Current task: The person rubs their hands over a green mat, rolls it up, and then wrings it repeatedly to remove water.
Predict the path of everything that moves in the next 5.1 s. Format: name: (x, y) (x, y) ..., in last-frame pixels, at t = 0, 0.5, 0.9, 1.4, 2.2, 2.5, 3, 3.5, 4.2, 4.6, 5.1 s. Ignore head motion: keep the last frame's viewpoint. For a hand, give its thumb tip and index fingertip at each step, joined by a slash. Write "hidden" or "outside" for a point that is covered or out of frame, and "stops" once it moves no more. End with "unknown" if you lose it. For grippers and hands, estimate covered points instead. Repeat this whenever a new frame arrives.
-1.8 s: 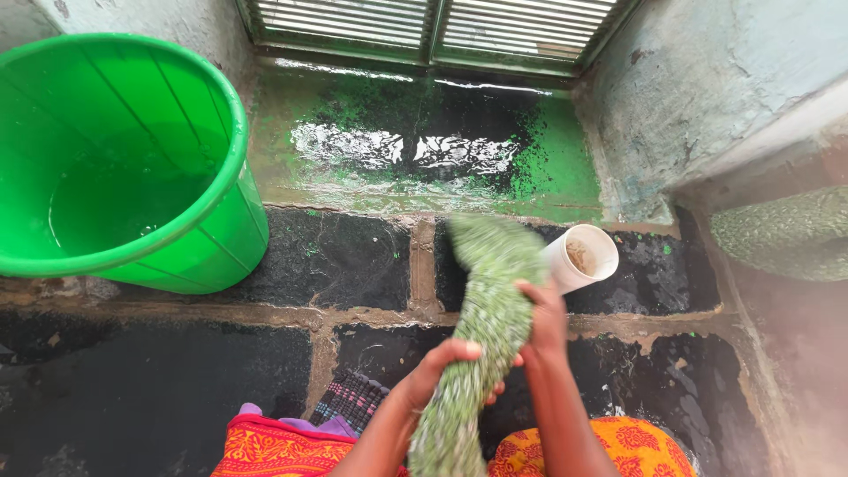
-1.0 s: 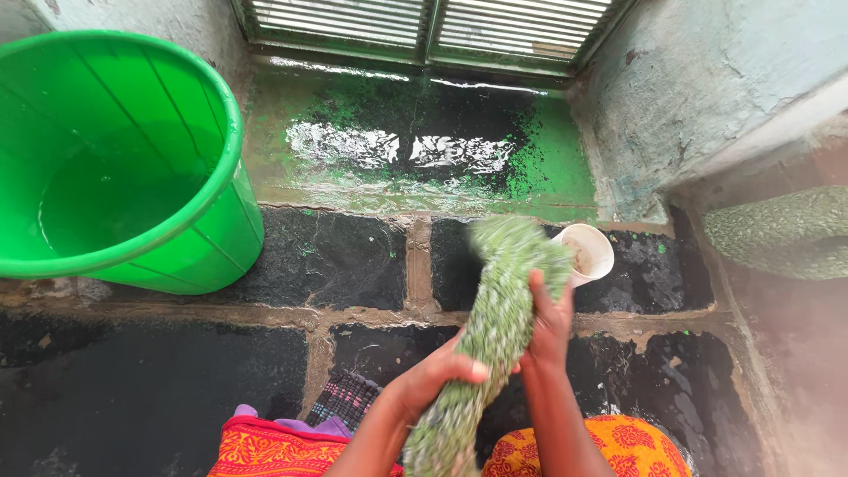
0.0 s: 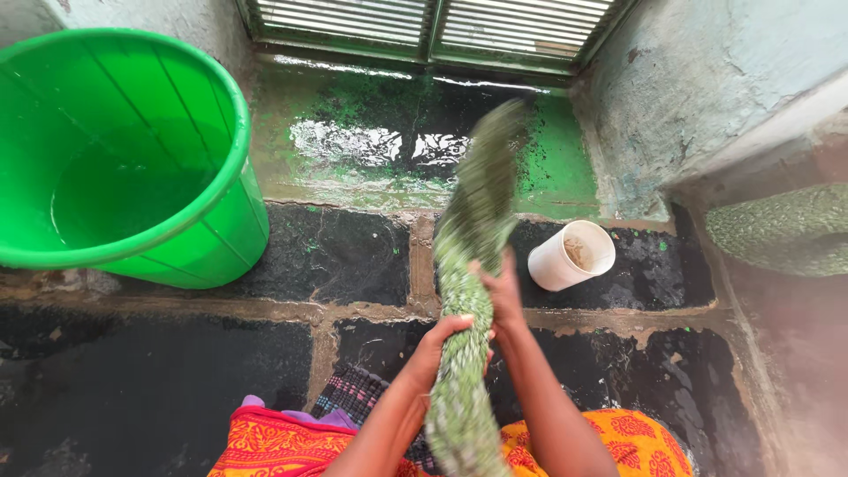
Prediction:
green woven mat: (465, 305) (473, 281) (470, 322) (470, 328) (465, 329) (488, 295) (499, 324) (468, 328) (478, 326) (474, 307) (500, 309)
left hand: (466, 316)/(491, 330) (447, 315)/(489, 309) (460, 329)/(495, 333) (466, 327)/(494, 335) (454, 325)/(493, 330) (465, 353)/(490, 309) (457, 367)/(493, 318) (466, 338)/(482, 306) (471, 344)/(487, 315) (478, 349)/(473, 305) (468, 361)/(485, 304)
right hand: (484, 264)/(501, 242) (505, 240)/(536, 204) (481, 275)/(489, 254) (473, 279)/(478, 259) (483, 276)/(484, 266) (528, 259)/(528, 243) (558, 277)/(571, 259) (489, 269)/(484, 272) (501, 278)/(513, 263) (490, 275)/(495, 256) (541, 274)/(580, 248)

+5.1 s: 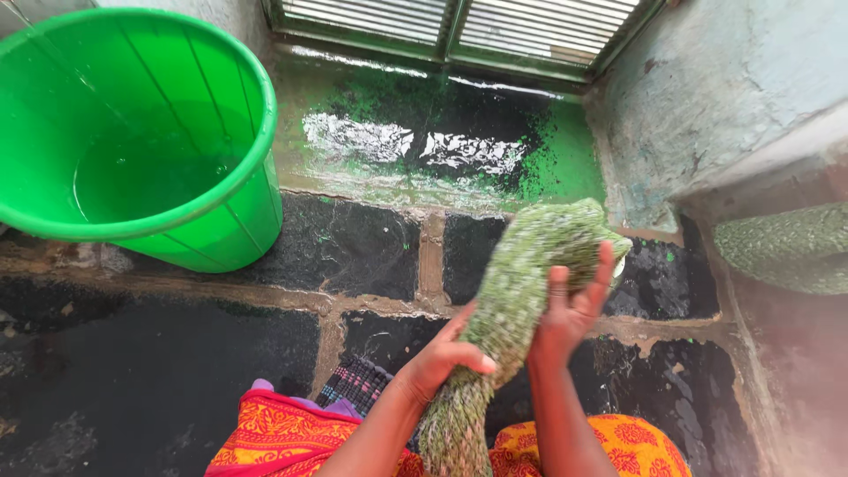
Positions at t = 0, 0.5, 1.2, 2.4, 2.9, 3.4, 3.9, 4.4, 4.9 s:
green woven mat: (510, 305) (474, 319) (480, 337) (478, 327) (464, 321) (482, 332) (511, 299) (519, 329) (483, 329)
white plastic cup: (617, 264) (617, 264) (617, 264) (582, 254) (607, 267) (619, 278) stops
left hand: (478, 354)/(495, 300) (448, 306)/(493, 304) (483, 323)/(468, 297) (464, 306)/(486, 316) (440, 289)/(475, 293) (471, 320)/(497, 327) (484, 345)/(513, 320) (485, 362)/(518, 317) (479, 324)/(501, 326)
right hand: (552, 272)/(591, 248) (527, 275)/(487, 269) (477, 275)/(466, 278) (564, 280)/(587, 263) (597, 284)/(611, 263) (491, 269)/(466, 273) (537, 264)/(605, 235) (559, 274)/(600, 246) (488, 274)/(485, 265)

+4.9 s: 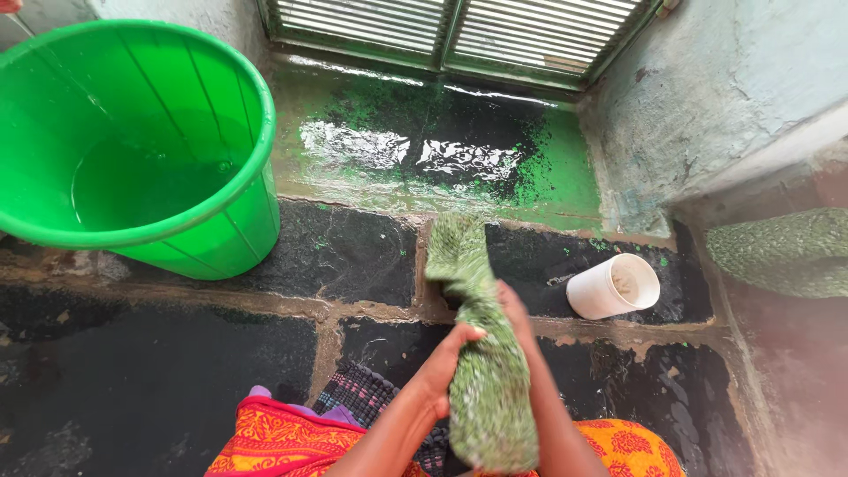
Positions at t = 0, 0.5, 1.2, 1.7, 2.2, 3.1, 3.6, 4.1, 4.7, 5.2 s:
green woven mat: (486, 338) (488, 317) (484, 323) (502, 312) (519, 334) (488, 310) (488, 331) (497, 310) (520, 296) (538, 327)
left hand: (482, 334)/(504, 336) (482, 335)/(497, 328) (480, 332)/(496, 331) (488, 351)/(494, 308) (488, 360)/(504, 313) (476, 322)/(499, 332) (465, 324)/(513, 333) (470, 311)/(505, 327) (493, 352)/(493, 302) (495, 378)/(506, 298)
right hand: (490, 283)/(487, 274) (492, 272)/(510, 248) (481, 281)/(504, 255) (525, 267)/(578, 242) (556, 278)/(597, 257) (496, 269)/(533, 239) (479, 296)/(466, 277) (512, 273)/(538, 243) (543, 258)/(561, 232) (585, 277)/(584, 255)

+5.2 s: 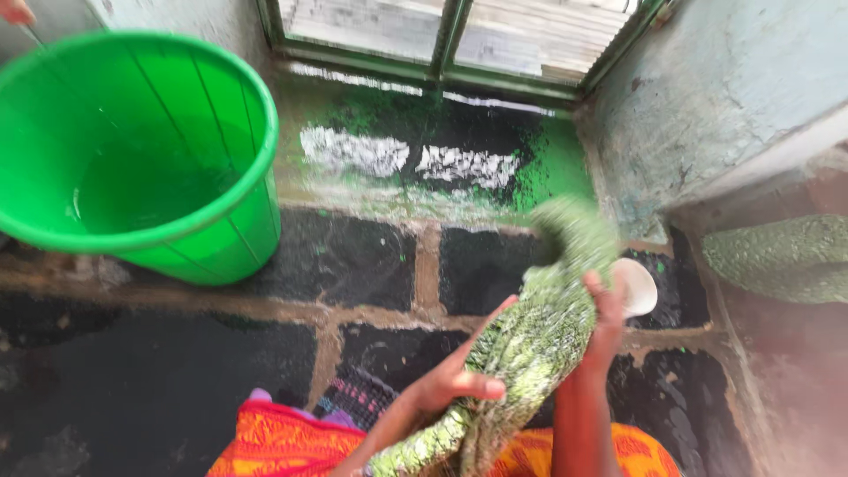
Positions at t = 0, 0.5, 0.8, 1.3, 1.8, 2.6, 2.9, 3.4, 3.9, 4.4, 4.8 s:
green woven mat: (537, 331) (492, 342) (523, 303) (535, 342) (491, 339) (533, 337) (485, 327) (517, 302) (466, 338) (539, 342) (482, 334)
left hand: (494, 382)/(505, 303) (486, 343)/(490, 309) (483, 349)/(516, 337) (496, 384)/(503, 302) (493, 355)/(483, 304) (494, 392)/(509, 317) (487, 353)/(504, 352) (484, 378)/(500, 340) (452, 331)/(491, 330) (497, 361)/(531, 351) (497, 353)/(492, 321)
right hand: (582, 282)/(582, 260) (505, 285)/(495, 280) (552, 262)/(594, 229) (571, 273)/(570, 254) (501, 279)/(491, 275) (576, 271)/(585, 249) (490, 275)/(499, 254) (553, 258)/(589, 227) (509, 281)/(482, 290) (591, 294)/(627, 269) (486, 300)/(488, 286)

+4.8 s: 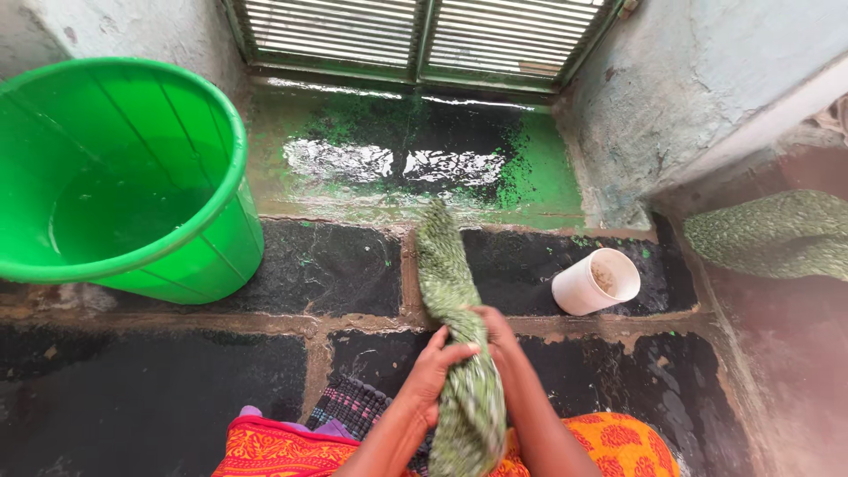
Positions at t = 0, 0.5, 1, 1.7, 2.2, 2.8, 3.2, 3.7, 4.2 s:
green woven mat: (464, 331) (471, 306) (493, 297) (477, 289) (494, 332) (469, 327) (514, 348) (473, 335) (471, 322)
left hand: (475, 349)/(471, 318) (470, 346)/(478, 321) (467, 363)/(477, 306) (460, 350)/(478, 308) (473, 360)/(490, 313) (454, 330)/(480, 343) (470, 355)/(519, 359) (488, 351)/(476, 321) (463, 336)/(461, 310)
right hand: (468, 297)/(470, 283) (483, 279)/(503, 255) (528, 263)/(564, 239) (511, 254)/(556, 226) (538, 268)/(546, 254) (505, 283)/(483, 289) (553, 281)/(512, 268) (472, 290)/(465, 293) (465, 269)/(459, 271)

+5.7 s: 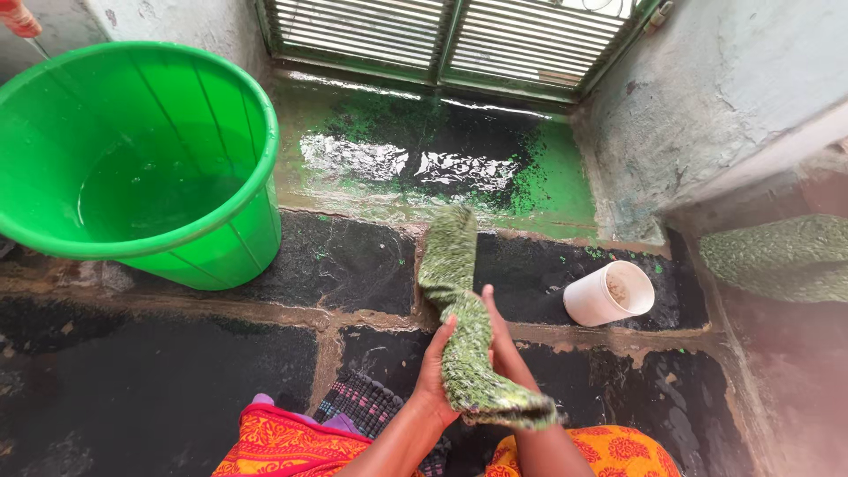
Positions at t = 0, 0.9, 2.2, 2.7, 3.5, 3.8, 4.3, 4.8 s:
green woven mat: (465, 325) (471, 345) (480, 335) (510, 318) (475, 321) (471, 339) (528, 342) (512, 344)
left hand: (451, 317)/(482, 322) (490, 342)/(489, 343) (486, 347)/(514, 362) (496, 371)/(522, 357) (480, 342)/(502, 352) (460, 331)/(498, 334) (493, 345)/(529, 358) (504, 357)/(514, 340)
right hand: (481, 302)/(467, 302) (464, 311)/(470, 269) (480, 306)/(492, 262) (537, 298)/(593, 246) (484, 301)/(497, 254) (521, 286)/(490, 294) (576, 297)/(586, 268) (526, 286)/(522, 284)

